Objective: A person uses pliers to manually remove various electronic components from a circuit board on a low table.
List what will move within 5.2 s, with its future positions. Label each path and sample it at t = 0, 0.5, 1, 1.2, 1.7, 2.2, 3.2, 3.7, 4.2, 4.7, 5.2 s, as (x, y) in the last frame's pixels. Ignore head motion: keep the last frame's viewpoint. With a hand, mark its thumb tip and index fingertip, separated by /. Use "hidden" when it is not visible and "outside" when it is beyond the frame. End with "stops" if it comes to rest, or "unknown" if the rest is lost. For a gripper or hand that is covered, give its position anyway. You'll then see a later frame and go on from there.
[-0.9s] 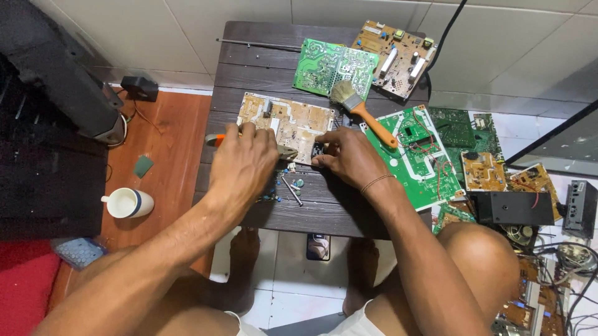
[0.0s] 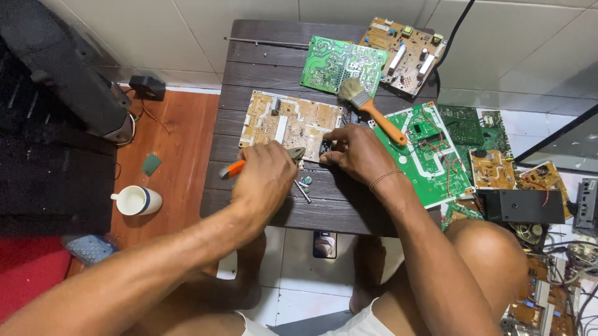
orange-handled pliers: (266, 161) (259, 155) (276, 170) (280, 167) (283, 168) (285, 173) (274, 148) (284, 162) (285, 165) (285, 160) (279, 158)
left hand: (276, 156)/(266, 155) (259, 152)/(259, 145) (264, 168)/(266, 152) (260, 180)/(267, 161) (285, 186)/(279, 188) (291, 183)/(291, 178) (279, 156)/(287, 142) (299, 167)/(288, 158) (281, 170)/(277, 174) (282, 171)/(272, 175) (267, 173)/(274, 164)

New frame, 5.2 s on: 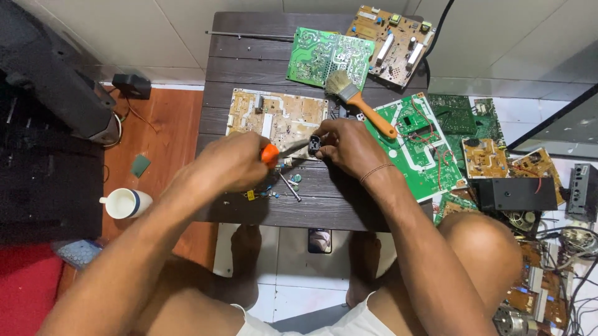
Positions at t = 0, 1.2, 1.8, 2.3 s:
orange-handled pliers: (269, 155) (269, 153) (260, 135) (266, 130)
left hand: (257, 171)/(264, 161) (250, 164)/(259, 150) (262, 151)/(265, 136) (256, 146)/(263, 127)
right hand: (319, 156)/(316, 138) (320, 156)/(315, 138) (330, 154)/(326, 135) (329, 141)/(327, 119)

